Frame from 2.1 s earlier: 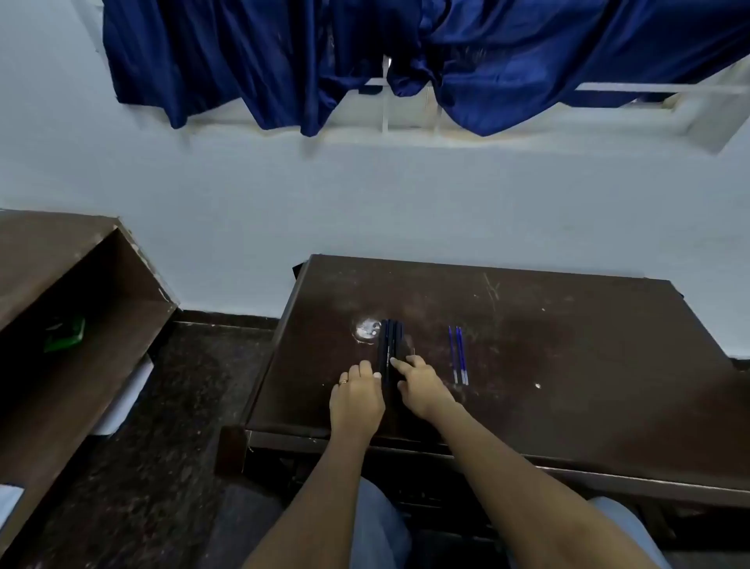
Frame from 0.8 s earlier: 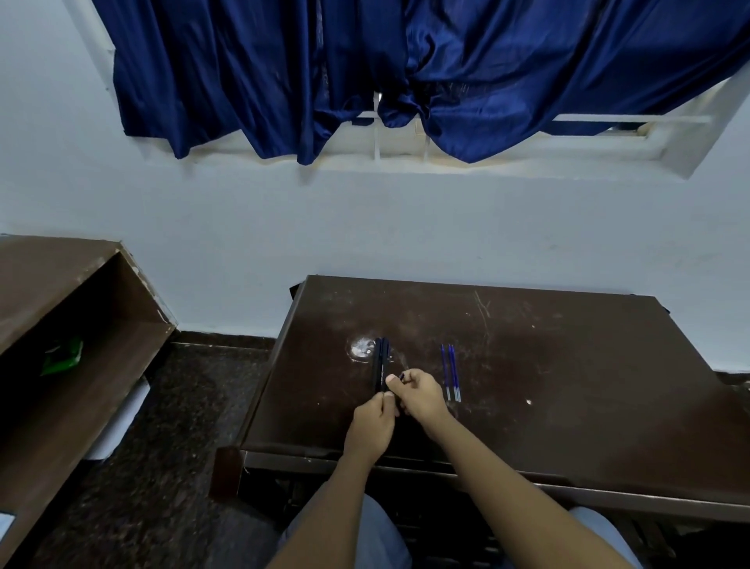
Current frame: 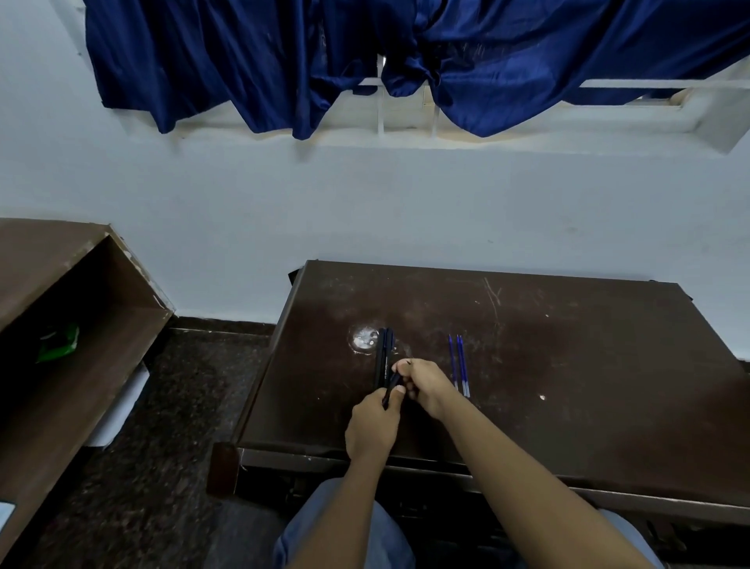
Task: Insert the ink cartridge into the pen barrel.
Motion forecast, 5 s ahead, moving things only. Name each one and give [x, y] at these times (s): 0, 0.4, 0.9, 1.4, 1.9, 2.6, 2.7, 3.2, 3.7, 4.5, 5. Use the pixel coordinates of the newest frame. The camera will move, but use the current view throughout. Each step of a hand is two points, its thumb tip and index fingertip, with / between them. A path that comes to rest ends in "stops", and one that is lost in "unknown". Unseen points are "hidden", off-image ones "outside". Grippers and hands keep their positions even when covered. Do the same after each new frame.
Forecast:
dark pen barrel: [386, 402] [392, 392] [392, 373] [407, 369] [406, 349] [392, 348] stops
dark pen grip with blue tip: hidden hidden [398, 354] [426, 343] [423, 321] [413, 318] [413, 316] [409, 317] [412, 314] [411, 316] [412, 336]
left hand: [398, 384]/[397, 410] [393, 388]/[397, 409] [393, 369]/[401, 379] [416, 360]/[420, 365] [408, 341]/[413, 363] [402, 340]/[404, 349] [402, 340]/[402, 347] [399, 342]/[400, 348] [400, 343]/[401, 347] [398, 342]/[400, 343] [385, 345]/[396, 348]
right hand: [406, 374]/[392, 374] [407, 365]/[401, 365] [404, 368]/[413, 367] [414, 342]/[428, 372] [408, 331]/[415, 359] [406, 338]/[397, 332] [401, 333]/[398, 333] [400, 336]/[396, 327] [397, 329]/[398, 333] [401, 334]/[398, 328] [416, 354]/[415, 347]

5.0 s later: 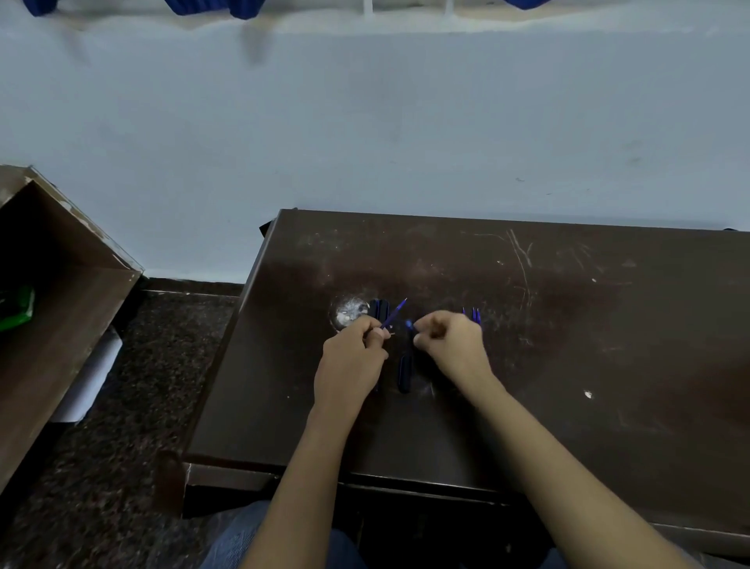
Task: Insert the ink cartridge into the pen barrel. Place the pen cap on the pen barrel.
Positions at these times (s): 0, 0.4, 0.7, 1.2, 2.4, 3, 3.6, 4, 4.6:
dark pen barrel: [379, 332] [373, 327] [387, 325] [373, 312] [374, 309] [369, 305] [373, 299] [374, 301] [379, 306]
dark pen grip with blue tip: [411, 328] [409, 322] [409, 322] [409, 322] hidden [430, 300] [415, 320] [405, 334] [405, 334]
blue ink cartridge: [395, 313] [390, 302] [406, 299] [390, 257] [395, 278] stops
blue ink cartridge: [464, 328] [464, 328] [464, 328] [464, 328] [464, 328] [464, 328] [464, 328] [464, 328] [439, 330]
left hand: [375, 330]/[389, 334] [379, 321]/[391, 324] [398, 318]/[409, 325] [374, 307]/[388, 306] [369, 310]/[383, 306] [360, 306]/[377, 299] [364, 299]/[379, 290] [367, 299]/[375, 292] [373, 306]/[384, 304]
right hand: [419, 336]/[417, 327] [407, 311]/[399, 310] [399, 313]/[396, 312] [404, 260]/[389, 261] [430, 281]/[427, 280] [449, 300]/[446, 294] [401, 341]/[393, 334] [479, 332]/[488, 338] [455, 328]/[463, 332]

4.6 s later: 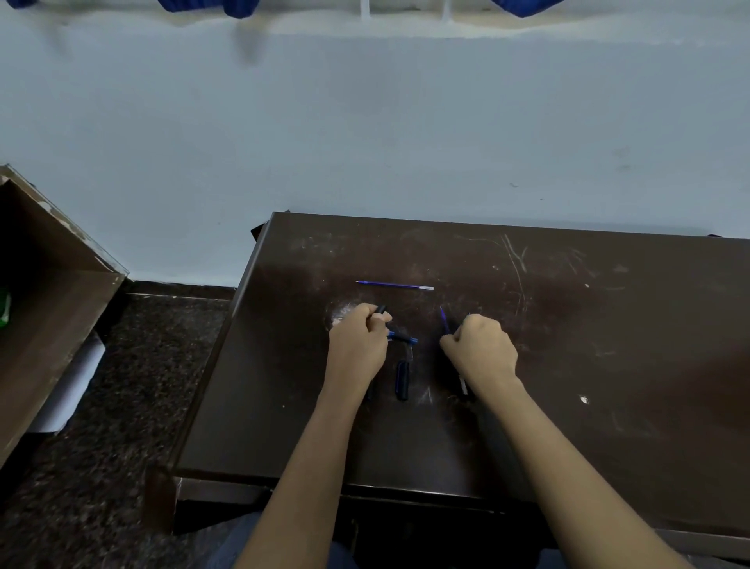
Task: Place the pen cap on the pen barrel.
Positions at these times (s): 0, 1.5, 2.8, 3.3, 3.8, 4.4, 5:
dark pen barrel: [377, 313] [381, 320] [383, 323] [383, 329] [391, 327] stops
dark pen grip with blue tip: [403, 338] [403, 338] [444, 289] [447, 287] [427, 302] stops
blue ink cartridge: [452, 346] [417, 291] [412, 306] [416, 310] hidden hidden hidden
left hand: [372, 313]/[382, 311] [387, 313]/[401, 309] [385, 317]/[397, 310] [393, 306]/[404, 341] [405, 312]/[404, 333] [390, 307]/[395, 328] [400, 315]/[395, 321]
right hand: [453, 335]/[461, 338] [417, 309]/[404, 300] [426, 293]/[423, 289] [432, 293]/[425, 288] [415, 310]/[409, 306] [411, 314]/[404, 312] [409, 315]/[403, 314]

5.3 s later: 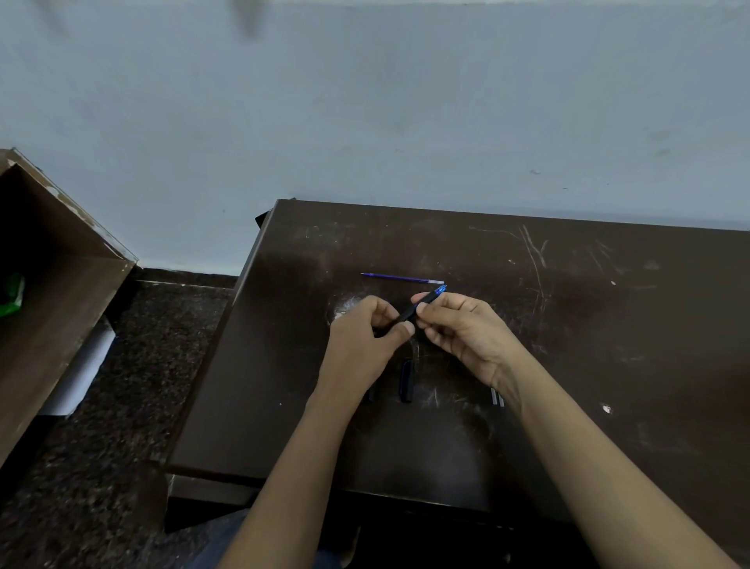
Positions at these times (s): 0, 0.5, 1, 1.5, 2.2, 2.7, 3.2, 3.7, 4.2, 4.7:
dark pen barrel: [395, 323] [398, 324] [403, 323] [403, 322] [404, 325] [398, 327] [384, 322] [401, 321] [396, 306] [399, 316]
dark pen cap with blue clip: [407, 381] [407, 381] [407, 381] [407, 381] [407, 381] [407, 381] [436, 336] [465, 291] [442, 281] [456, 282]
dark pen grip with blue tip: [431, 296] [430, 295] [430, 295] [432, 294] [431, 299] [425, 299] [406, 298] [429, 305] [415, 280] [423, 296]
left hand: [405, 315]/[399, 317] [394, 302]/[402, 324] [400, 316]/[411, 331] [408, 323]/[410, 324] [405, 327]/[422, 337] [405, 328]/[409, 335] [386, 324]/[388, 324] [405, 321]/[405, 316] [395, 303]/[408, 309] [401, 313]/[408, 312]
right hand: [415, 309]/[409, 309] [414, 309]/[405, 304] [413, 309]/[409, 303] [414, 309]/[411, 306] [421, 300]/[408, 282] [412, 299]/[407, 293] [383, 378]/[416, 349] [463, 290]/[478, 277] [447, 292]/[457, 275] [462, 276]/[472, 272]

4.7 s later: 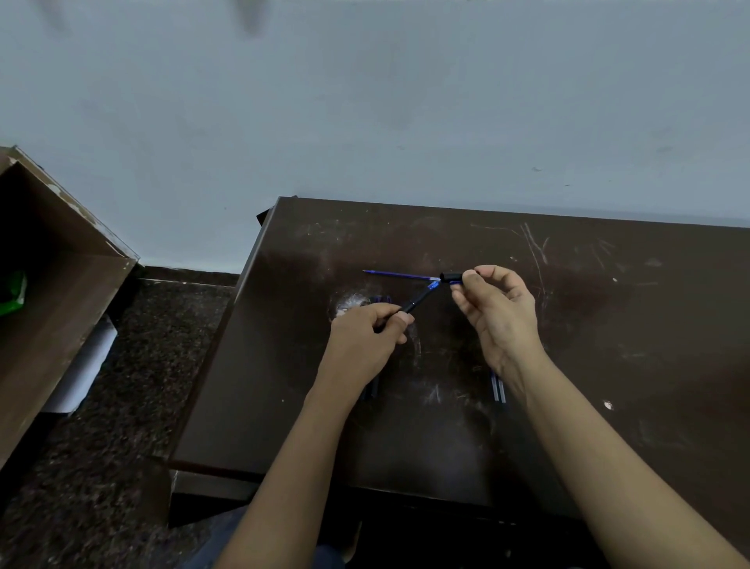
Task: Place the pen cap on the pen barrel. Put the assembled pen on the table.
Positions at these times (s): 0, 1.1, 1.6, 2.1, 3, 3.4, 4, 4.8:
dark pen barrel: [401, 312] [397, 319] [411, 326] [427, 349] [436, 370] hidden hidden [436, 373]
dark pen cap with blue clip: [458, 278] [423, 293] [441, 300] [441, 314] [439, 321] [430, 329] stops
dark pen with blue tip: [389, 307] [389, 307] [389, 307] [389, 307] [389, 307] [389, 307] [388, 331] [404, 309]
dark pen cap with blue clip: hidden hidden [387, 309] [387, 309] [387, 309] [387, 309] [389, 316] [429, 292]
left hand: [403, 309]/[410, 308] [404, 315]/[410, 329] [411, 329]/[411, 343] [417, 349]/[425, 342] [387, 327]/[394, 310] [362, 339]/[357, 315] [368, 337]/[366, 323] [408, 301]/[413, 327]
right hand: [464, 273]/[474, 269] [405, 304]/[430, 276] [415, 312]/[435, 282] [429, 326]/[439, 290] [431, 324]/[445, 287] [382, 358]/[369, 336] [394, 357]/[400, 338] [409, 283]/[415, 312]

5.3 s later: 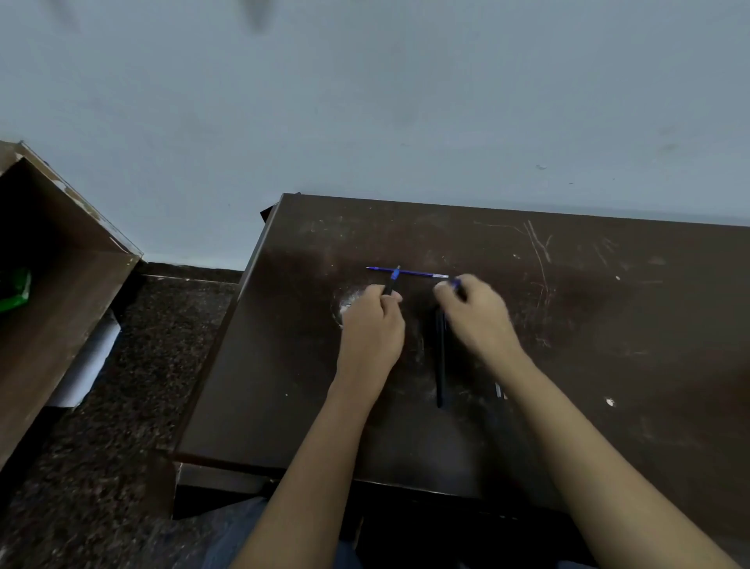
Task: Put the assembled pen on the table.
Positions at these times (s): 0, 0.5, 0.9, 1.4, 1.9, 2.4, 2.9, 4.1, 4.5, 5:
dark pen with blue tip: [388, 290] [388, 291] [415, 309] [424, 305] [418, 307] [429, 306] [426, 303] [417, 299] stops
dark pen cap with blue clip: [457, 287] [442, 313] [428, 337] [408, 371] stops
left hand: [381, 290]/[398, 294] [382, 292]/[391, 295] [422, 312]/[425, 317] [426, 299]/[432, 327] [427, 306]/[428, 304] [430, 296]/[432, 329] [426, 304]/[424, 309] [414, 290]/[430, 312] [417, 294]/[433, 315] [417, 297]/[428, 311]
right hand: [442, 281]/[445, 300] [388, 348]/[417, 347] [418, 278]/[439, 324] [422, 277]/[423, 321] [429, 269]/[460, 315] [436, 271]/[450, 322] [433, 272]/[451, 316] [426, 280]/[419, 282] [427, 284]/[425, 279] [428, 290]/[419, 272]

